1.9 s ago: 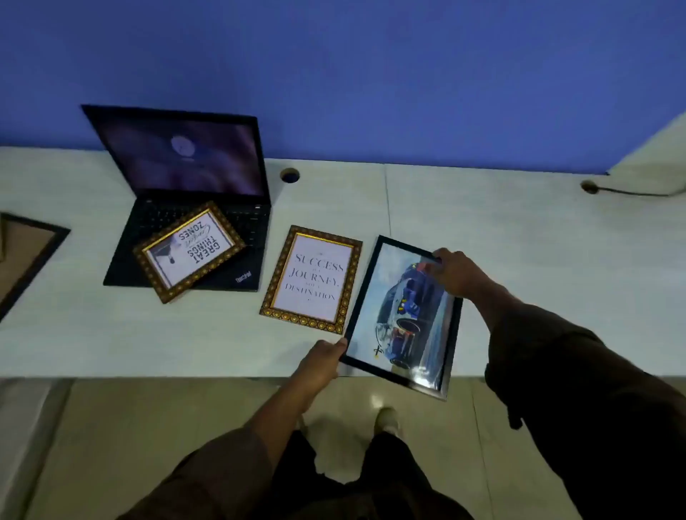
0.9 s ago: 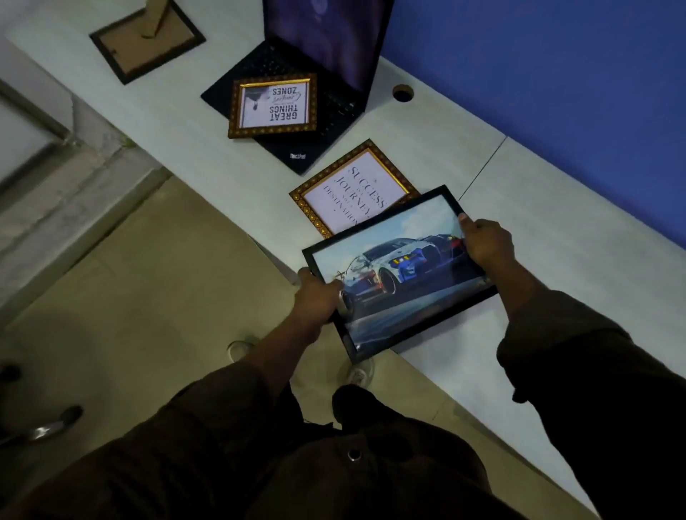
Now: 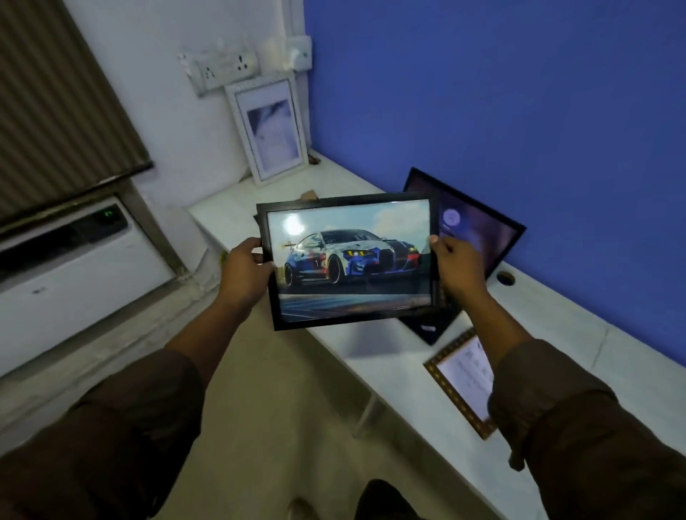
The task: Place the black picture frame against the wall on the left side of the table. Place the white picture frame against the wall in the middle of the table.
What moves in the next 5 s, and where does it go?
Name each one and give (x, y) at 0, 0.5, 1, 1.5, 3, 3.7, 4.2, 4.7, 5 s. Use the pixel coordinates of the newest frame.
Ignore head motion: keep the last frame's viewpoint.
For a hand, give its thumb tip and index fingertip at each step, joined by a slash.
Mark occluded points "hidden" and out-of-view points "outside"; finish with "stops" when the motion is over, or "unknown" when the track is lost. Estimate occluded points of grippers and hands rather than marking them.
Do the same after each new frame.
black picture frame with car photo: (350, 261) (305, 158) (330, 123) (349, 126) (377, 150) stops
white patterned 'Small Steps' picture frame: (270, 129) (270, 129) (270, 129) (270, 129) (270, 129) (270, 129) (271, 132) (291, 129) (304, 129)
left hand: (270, 269)/(271, 248) (243, 165)/(240, 141) (286, 125)/(276, 115) (312, 132)/(316, 122) (316, 166)/(313, 158) (242, 148)/(234, 145) (245, 146)/(245, 151) (249, 116)/(253, 120) (278, 100)/(282, 107)
right hand: (435, 238)/(433, 261) (378, 153)/(378, 174) (383, 129)/(394, 136) (379, 136)/(389, 142) (357, 178)/(376, 188) (299, 133)/(305, 132) (303, 120)/(300, 117) (320, 142)/(317, 140) (350, 126)/(349, 140)

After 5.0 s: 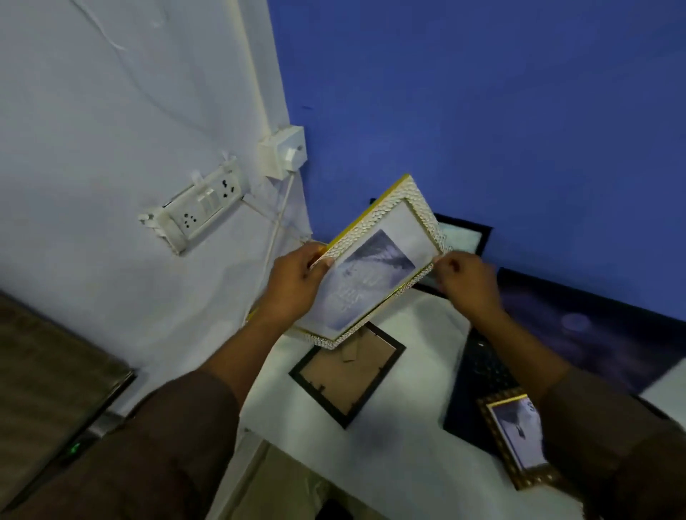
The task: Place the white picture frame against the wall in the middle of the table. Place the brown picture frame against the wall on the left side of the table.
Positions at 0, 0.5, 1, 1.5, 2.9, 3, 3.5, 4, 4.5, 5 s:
white patterned 'Small Steps' picture frame: (359, 270) (442, 345) (590, 406) outside outside outside outside outside stops
left hand: (328, 256)/(330, 259) (448, 305)/(445, 293) (503, 405)/(500, 356) outside outside outside outside outside/(684, 457) outside outside
right hand: (438, 260)/(435, 274) (485, 315)/(494, 293) outside outside outside outside outside outside outside outside

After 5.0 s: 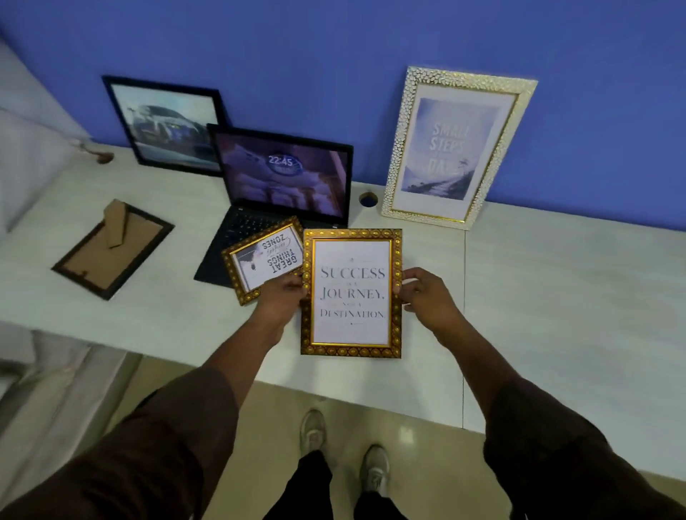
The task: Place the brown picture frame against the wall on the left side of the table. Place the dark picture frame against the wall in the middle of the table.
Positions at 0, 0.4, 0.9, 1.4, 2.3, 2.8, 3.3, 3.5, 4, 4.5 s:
brown-gold 'Success is a Journey' picture frame: (352, 292) (222, 280) outside outside outside outside stops
dark 'Stay Focused' picture frame: (114, 249) (114, 249) (114, 249) (114, 249) (114, 249) (114, 249) (114, 249) (114, 249) (118, 251) (98, 246)
left hand: (304, 295)/(312, 287) (157, 309)/(161, 301) outside outside outside outside (17, 224)/(7, 227) (43, 243)/(36, 245) (61, 247)/(57, 252) (41, 238)/(54, 227)
right hand: (395, 289)/(396, 285) (267, 257)/(269, 255) (37, 209)/(32, 206) outside (24, 147)/(23, 145) (25, 152)/(40, 139) (83, 174)/(100, 160) (116, 205)/(135, 193) (116, 254)/(149, 249) (133, 257)/(128, 233)

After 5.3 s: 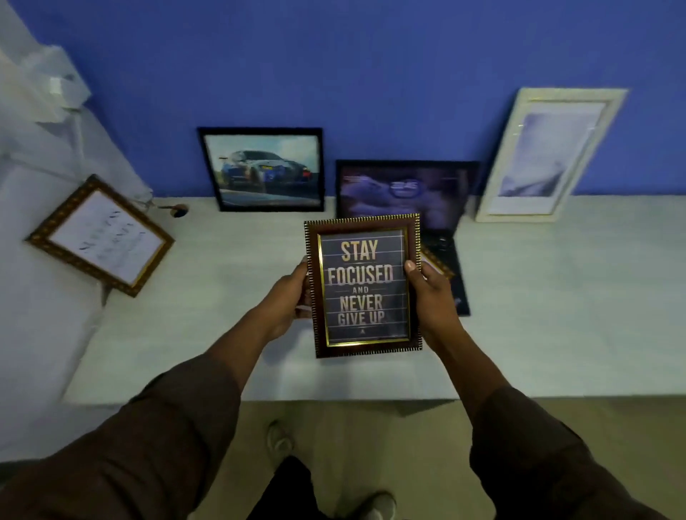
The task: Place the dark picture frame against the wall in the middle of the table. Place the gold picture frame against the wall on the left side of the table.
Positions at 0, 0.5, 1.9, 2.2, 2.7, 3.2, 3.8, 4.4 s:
dark 'Stay Focused' picture frame: (363, 285) (528, 286) (555, 258) (554, 256) (562, 256) stops
small gold 'Great Things' picture frame: (435, 265) (435, 265) (435, 265) (435, 265) (435, 265) (435, 265) (411, 274) (383, 278)
left hand: (312, 255)/(330, 286) (503, 247)/(511, 267) (523, 218)/(545, 229) (523, 220)/(519, 240) (479, 257)/(477, 273) (400, 297)/(409, 298) (392, 297)/(394, 302) (324, 250)/(316, 248)
right hand: (411, 263)/(399, 264) (614, 274)/(584, 276) (608, 251)/(593, 253) (613, 257)/(596, 258) (592, 301)/(586, 302) (485, 286)/(485, 283) (448, 266)/(445, 269) (394, 217)/(392, 234)

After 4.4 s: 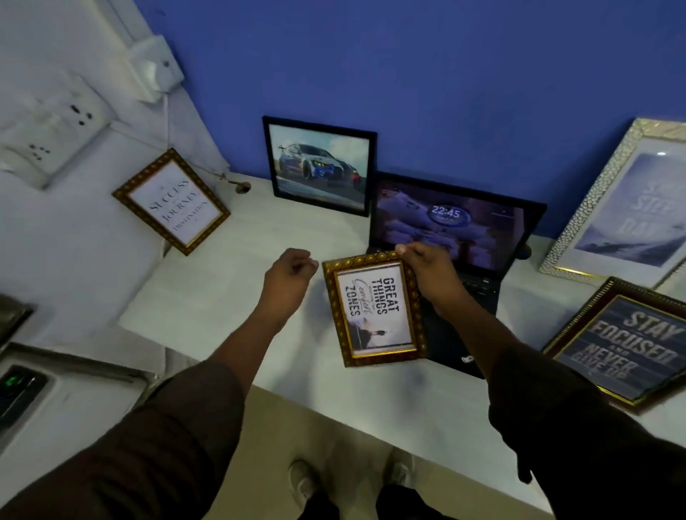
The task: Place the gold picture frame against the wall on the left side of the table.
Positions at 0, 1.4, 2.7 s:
small gold 'Great Things' picture frame: (374, 308) (241, 247) (258, 248)
left hand: (315, 264)/(312, 259) (160, 229)/(212, 243) (217, 246)/(224, 237)
right hand: (400, 248)/(396, 264) (263, 194)/(250, 219) (280, 203)/(272, 218)

